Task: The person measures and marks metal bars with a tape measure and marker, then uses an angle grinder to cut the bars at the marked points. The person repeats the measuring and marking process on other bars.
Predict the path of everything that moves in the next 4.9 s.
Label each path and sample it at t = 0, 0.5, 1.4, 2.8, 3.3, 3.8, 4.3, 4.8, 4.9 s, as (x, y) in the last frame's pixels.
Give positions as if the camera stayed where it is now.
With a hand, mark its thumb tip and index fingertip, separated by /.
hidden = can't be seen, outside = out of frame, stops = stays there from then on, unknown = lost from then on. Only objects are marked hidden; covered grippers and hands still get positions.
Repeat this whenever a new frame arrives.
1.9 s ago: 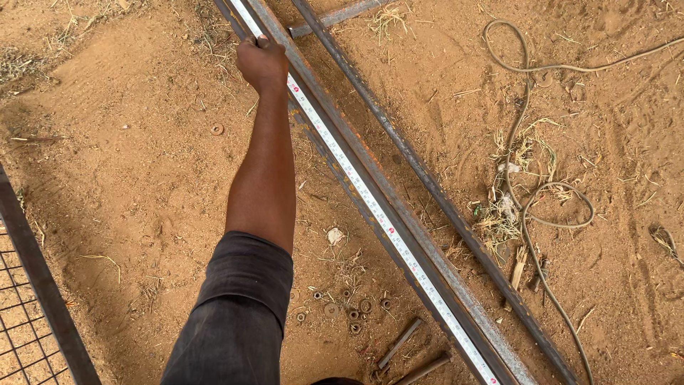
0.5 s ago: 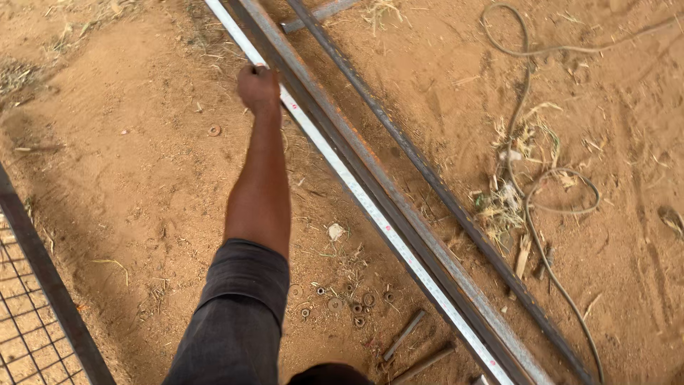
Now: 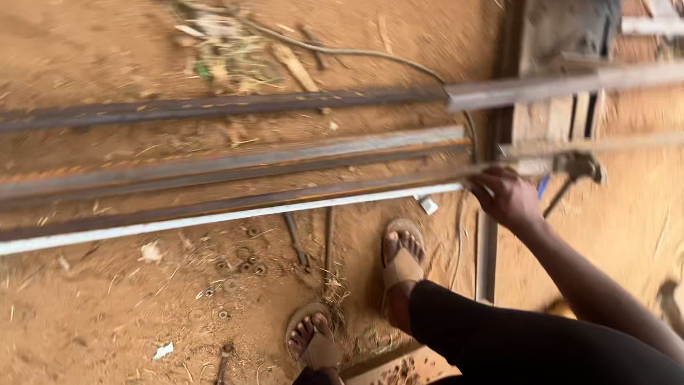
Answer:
tape measure: (256, 213) (325, 216) (400, 208) (416, 205) (419, 212) stops
small white chalk marker: hidden hidden (482, 276) (516, 228) (534, 213) (521, 215) (507, 217) (494, 220) (491, 230)
right hand: (470, 184)/(473, 178) (500, 226)/(506, 219) (532, 215)/(543, 211) (528, 209)/(531, 214) (531, 215)/(534, 215) (529, 216)/(534, 218) (525, 218)/(530, 218) (530, 217)/(532, 219) (534, 217)/(533, 220)

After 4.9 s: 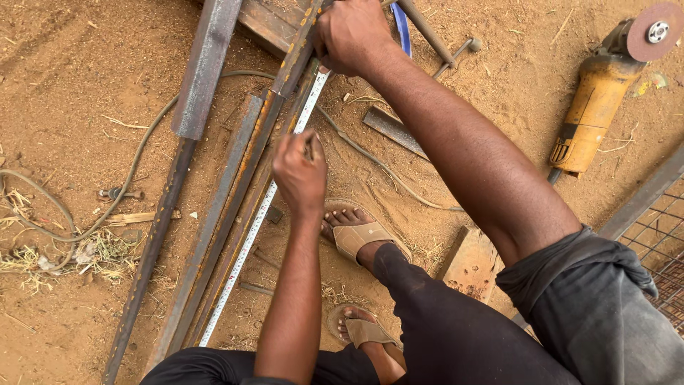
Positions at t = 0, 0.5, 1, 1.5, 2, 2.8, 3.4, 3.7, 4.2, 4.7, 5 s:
tape measure: (265, 203) (266, 203) (269, 202) (268, 203) (292, 215) (318, 213) (335, 211) (414, 121) (479, 131) stops
yellow angle grinder: (598, 98) (598, 98) (598, 98) (598, 98) (598, 98) (598, 98) (598, 98) (598, 98) (598, 98) (560, 151) (539, 192)
small white chalk marker: (311, 139) (312, 140) (313, 141) (314, 142) (364, 187) (390, 187) (398, 177) (402, 172) stops
left hand: (312, 138)/(308, 136) (314, 83)/(310, 73) (313, 76)/(308, 69) (313, 148)/(310, 150) (362, 190)/(360, 185) (388, 193)/(384, 188) (395, 220)/(391, 209) (397, 221)/(394, 209) (394, 217)/(391, 207) (502, 241)/(468, 182) (492, 278)/(493, 211)
right hand: (334, 50)/(337, 53) (331, 55)/(343, 48) (329, 61)/(338, 48) (330, 57)/(335, 55) (334, 108)/(347, 106) (353, 162)/(350, 129) (386, 164)/(376, 113) (398, 150)/(395, 98) (566, 87)/(646, 81) (538, 147)/(551, 129) (541, 201)/(501, 163)

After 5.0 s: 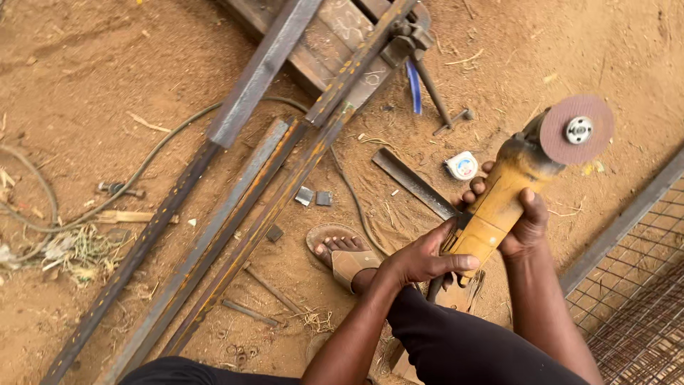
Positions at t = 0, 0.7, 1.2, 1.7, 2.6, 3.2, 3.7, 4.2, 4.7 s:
rusty angle iron bar: (256, 233) (256, 233) (225, 269) (234, 251) (230, 255) (229, 257) (233, 253) (245, 242) (243, 243)
yellow angle grinder: (515, 184) (459, 175) (447, 167) (430, 128) (423, 101) (425, 99) (421, 98) stops
left hand: (472, 262)/(469, 217) (435, 266)/(428, 233) (282, 216)/(259, 203) (297, 192)/(276, 182) (298, 191)/(278, 181) (301, 185)/(280, 181) (301, 186)/(280, 180) (300, 189)/(280, 180) (302, 184)/(281, 180)
right hand: (516, 190)/(485, 167) (446, 187)/(439, 168) (433, 176)/(433, 160) (416, 142)/(422, 124) (411, 125)/(415, 102) (414, 124)/(418, 99) (412, 124)/(416, 98) (412, 118)/(416, 95) (412, 118)/(416, 94)

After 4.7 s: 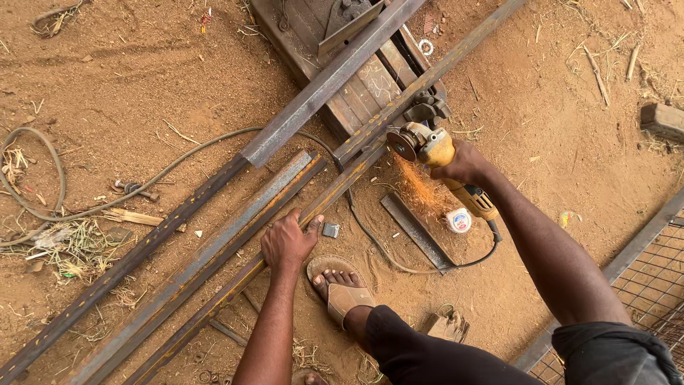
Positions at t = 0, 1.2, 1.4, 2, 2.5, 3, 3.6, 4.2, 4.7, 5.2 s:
rusty angle iron bar: (248, 272) (246, 274) (245, 275) (244, 276) (243, 277) (242, 277) (242, 281) stops

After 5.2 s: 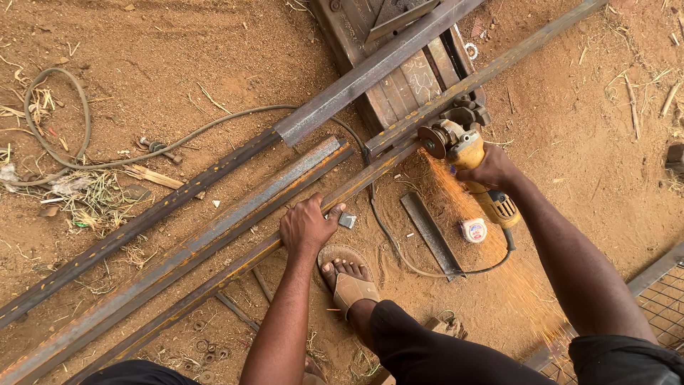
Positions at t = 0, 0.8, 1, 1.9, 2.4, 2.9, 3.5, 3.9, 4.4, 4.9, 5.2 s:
rusty angle iron bar: (252, 258) (252, 257) (253, 256) (256, 255) (255, 239) (261, 250) (261, 258) (260, 260) stops
yellow angle grinder: (469, 158) (470, 159) (469, 159) (478, 176) (487, 187) (476, 173) (473, 168) (474, 168) (472, 162) stops
left hand: (337, 211)/(316, 196) (334, 213)/(316, 194) (334, 213)/(317, 193) (336, 212)/(319, 197) (326, 203)/(313, 192) (328, 210)/(318, 191) (333, 214)/(318, 203) stops
right hand: (459, 177)/(463, 162) (460, 179)/(464, 162) (458, 180)/(464, 161) (468, 190)/(466, 177) (472, 197)/(475, 181) (463, 184)/(468, 168) (459, 184)/(467, 167) (461, 186)/(467, 170) (458, 180)/(464, 162) stops

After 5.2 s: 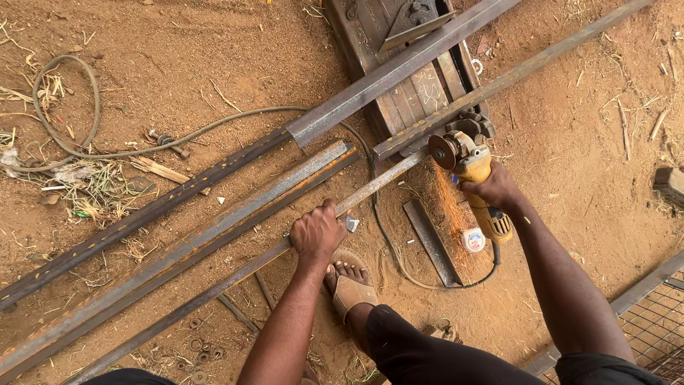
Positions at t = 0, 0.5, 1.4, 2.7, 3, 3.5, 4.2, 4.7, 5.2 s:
yellow angle grinder: (476, 172) (476, 173) (476, 171) (477, 169) (477, 166) (475, 157) (477, 172) (479, 175) (492, 207)
right hand: (462, 188)/(468, 173) (463, 190)/(470, 174) (463, 189)/(471, 173) (464, 186)/(472, 170) (464, 182)/(473, 165) (464, 179)/(472, 164) (466, 192)/(474, 174) (468, 193)/(474, 176) (479, 215)/(482, 199)

